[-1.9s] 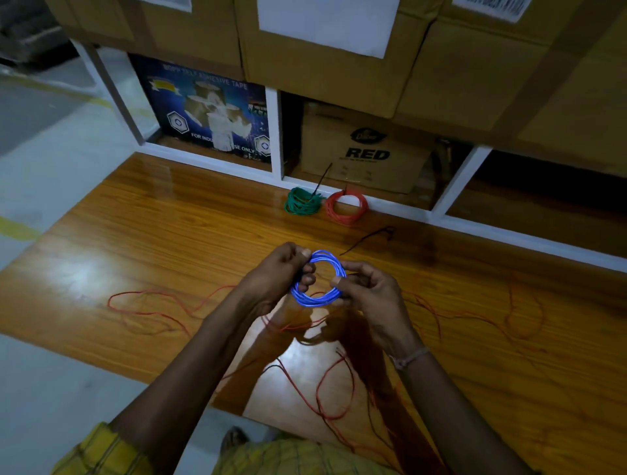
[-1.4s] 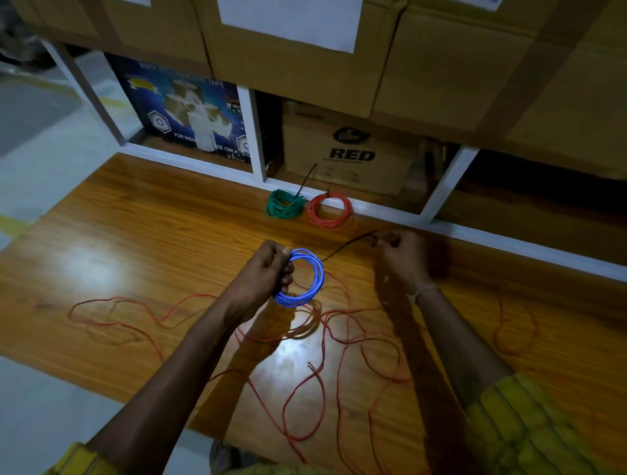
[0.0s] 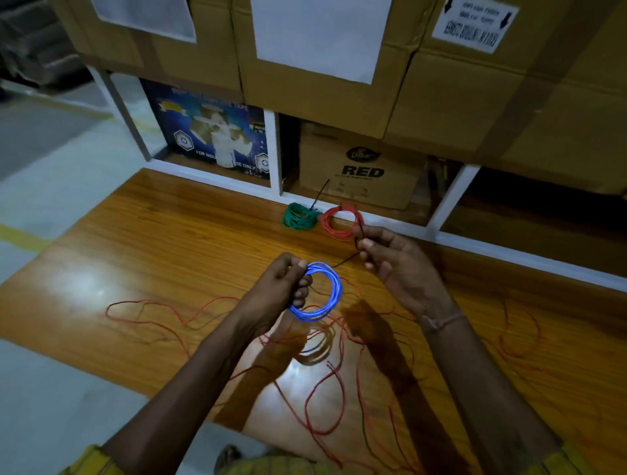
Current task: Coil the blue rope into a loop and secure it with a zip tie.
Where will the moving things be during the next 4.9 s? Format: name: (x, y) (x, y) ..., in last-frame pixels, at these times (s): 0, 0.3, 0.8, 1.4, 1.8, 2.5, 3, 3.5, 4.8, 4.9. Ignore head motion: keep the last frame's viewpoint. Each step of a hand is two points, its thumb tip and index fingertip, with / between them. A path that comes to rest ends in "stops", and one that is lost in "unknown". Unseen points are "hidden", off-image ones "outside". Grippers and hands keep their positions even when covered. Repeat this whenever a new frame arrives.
blue rope coil: (316, 292) (310, 294) (301, 295) (295, 295) (287, 293) (289, 288) (280, 279) (283, 281) (278, 286) (277, 288)
black zip tie: (362, 227) (349, 233) (328, 256) (296, 284) (295, 274) (308, 255) (296, 245) (284, 243) (281, 259) (283, 261)
left hand: (304, 262)/(302, 271) (299, 262)/(297, 271) (290, 263)/(289, 269) (289, 259)/(287, 268) (285, 260)/(283, 273) (286, 254)/(288, 260) (273, 248)/(275, 250) (279, 245)/(281, 247) (278, 256)/(286, 263) (276, 257)/(289, 264)
right hand: (362, 246)/(355, 232) (343, 251)/(343, 244) (328, 272)/(326, 267) (302, 291)/(306, 284) (310, 274)/(307, 274) (308, 261)/(310, 257) (299, 250)/(296, 253) (293, 253)/(295, 247) (288, 271)/(288, 265) (289, 276)/(288, 268)

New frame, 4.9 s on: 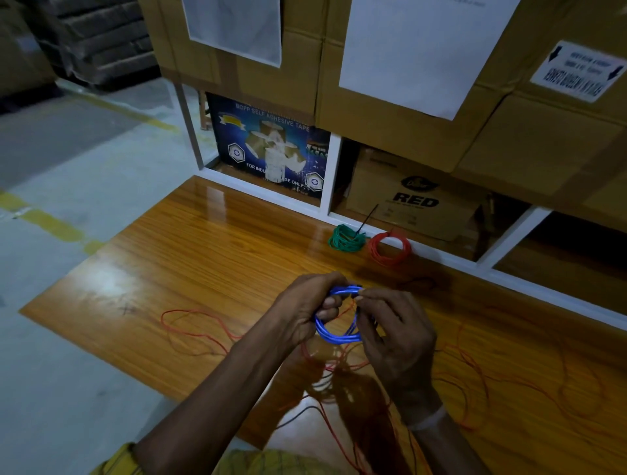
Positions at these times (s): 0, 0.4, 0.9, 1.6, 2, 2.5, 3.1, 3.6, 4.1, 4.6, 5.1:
black zip tie: (357, 292) (356, 295) (363, 284) (364, 274) (364, 276) (360, 284) (361, 283) (357, 281) (361, 282) (364, 280) (361, 272)
left hand: (344, 285)/(352, 292) (340, 294)/(349, 293) (354, 281)/(351, 278) (355, 269)/(354, 272) (357, 271)/(356, 274) (352, 277)/(355, 277) (354, 276)/(357, 274) (348, 273)/(349, 271) (352, 276)/(353, 273) (355, 281)/(358, 279) (343, 275)/(341, 281)
right hand: (363, 308)/(362, 300) (367, 311)/(366, 304) (374, 283)/(373, 278) (376, 283)/(374, 279) (376, 280)/(375, 276) (373, 282)/(371, 279) (372, 285)/(370, 284) (365, 288)/(367, 284) (366, 289)/(368, 282) (378, 276)/(371, 273) (377, 256)/(375, 259)

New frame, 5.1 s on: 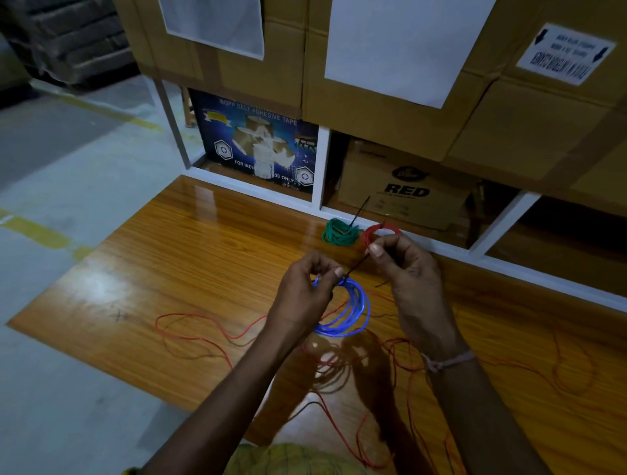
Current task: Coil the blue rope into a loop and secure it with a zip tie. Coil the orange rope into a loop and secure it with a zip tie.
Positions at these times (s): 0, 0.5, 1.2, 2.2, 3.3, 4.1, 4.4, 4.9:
blue rope coil: (343, 308) (337, 302) (303, 233) (297, 229) stops
black zip tie: (356, 266) (349, 261) (306, 208) (299, 206) stops
orange rope: (362, 355) (362, 355) (362, 355) (362, 355) (398, 380) (406, 395) (411, 391) (403, 425)
left hand: (338, 270)/(336, 276) (332, 261)/(325, 274) (298, 210)/(299, 216) (270, 283)/(270, 277) (348, 328)/(353, 325) (403, 430)/(387, 415) (415, 385)/(405, 396) (387, 306)/(388, 316)
right hand: (371, 249)/(370, 252) (364, 241)/(363, 245) (312, 226)/(318, 229) (310, 289)/(307, 280) (420, 364)/(421, 352) (415, 360)/(420, 356) (411, 355)/(413, 355) (391, 377)/(377, 373)

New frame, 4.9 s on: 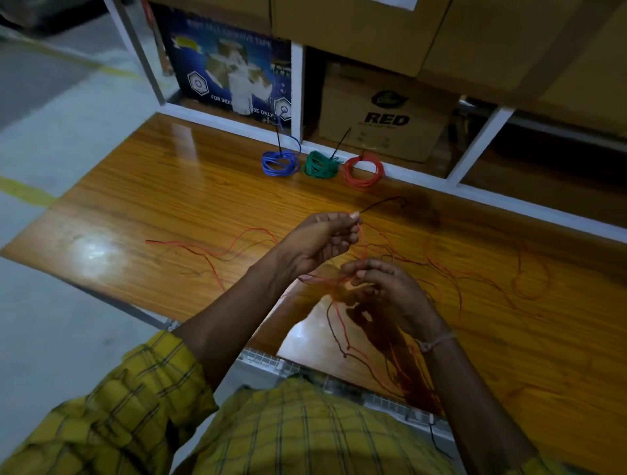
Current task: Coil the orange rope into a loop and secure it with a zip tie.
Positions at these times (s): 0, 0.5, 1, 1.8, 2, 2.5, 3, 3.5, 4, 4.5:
orange rope: (348, 274) (339, 255) (316, 242) (344, 220) (329, 199) (307, 207) (318, 202) (314, 173) (315, 158) (315, 205)
left hand: (356, 216)/(357, 224) (334, 191)/(333, 184) (314, 128)/(335, 120) (329, 181)/(350, 193) (320, 161)/(349, 162) (288, 120)/(300, 117) (324, 175)/(333, 182) (309, 135)/(337, 135) (318, 156)/(321, 156) (317, 188)/(335, 199)
right hand: (358, 278)/(346, 276) (366, 206)/(351, 211) (339, 198)/(330, 215) (400, 129)/(381, 141) (365, 149)/(355, 164) (299, 246)/(294, 242) (372, 157)/(355, 170) (329, 205)/(320, 219) (321, 226)/(324, 231) (387, 144)/(375, 153)

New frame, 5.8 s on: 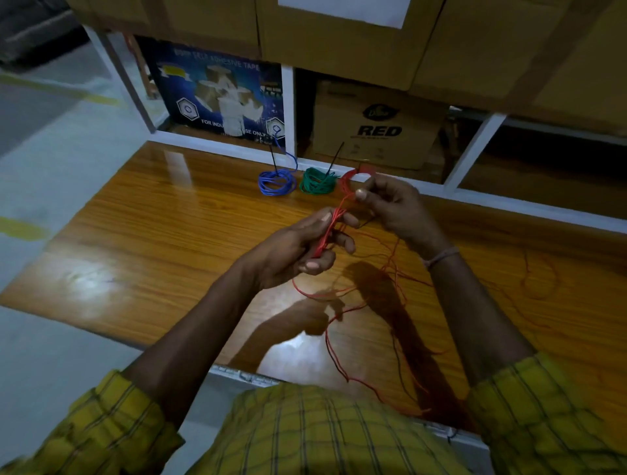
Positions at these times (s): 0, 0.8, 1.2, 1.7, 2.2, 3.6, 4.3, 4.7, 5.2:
orange rope: (328, 233) (340, 202) (340, 233) (329, 189) (330, 184) (330, 176) (334, 208) (343, 208) (330, 185)
left hand: (327, 215)/(351, 225) (343, 200)/(350, 198) (349, 212)/(367, 226) (325, 162)/(350, 150) (350, 197)/(350, 193) (344, 185)/(347, 185) (334, 187)/(367, 186) (342, 187)/(353, 179) (350, 195)/(355, 197)
right hand: (359, 191)/(359, 201) (384, 248)/(371, 245) (390, 196)/(388, 200) (340, 256)/(338, 273) (407, 236)/(392, 232) (361, 246)/(351, 254) (356, 225)/(347, 236) (332, 270)/(331, 263) (397, 252)/(393, 263)

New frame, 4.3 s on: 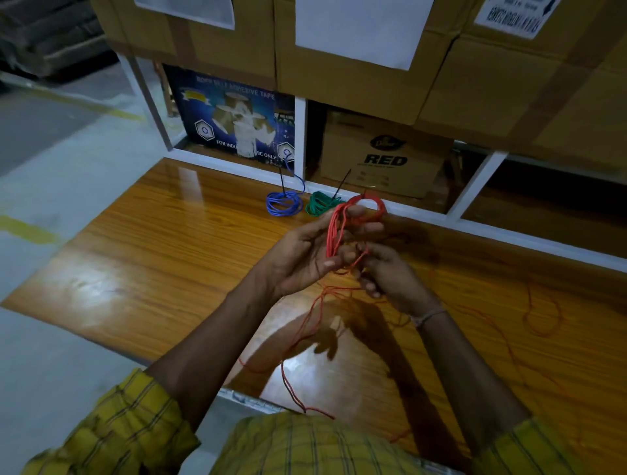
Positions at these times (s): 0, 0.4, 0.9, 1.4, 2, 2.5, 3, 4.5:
orange rope: (336, 233) (345, 234) (333, 211) (344, 254) (309, 181) (303, 200) (318, 249) (323, 235)
left hand: (337, 214)/(369, 214) (345, 214)/(356, 206) (352, 221)/(357, 224) (349, 237)/(376, 248) (298, 157)/(315, 148) (321, 212)/(322, 210) (322, 235)/(351, 251) (325, 225)/(325, 237)
right hand: (357, 250)/(348, 261) (331, 294)/(330, 287) (395, 280)/(391, 291) (424, 191)/(413, 201) (333, 298)/(328, 304) (378, 247)/(365, 238) (365, 227)/(364, 236) (361, 243)/(354, 246)

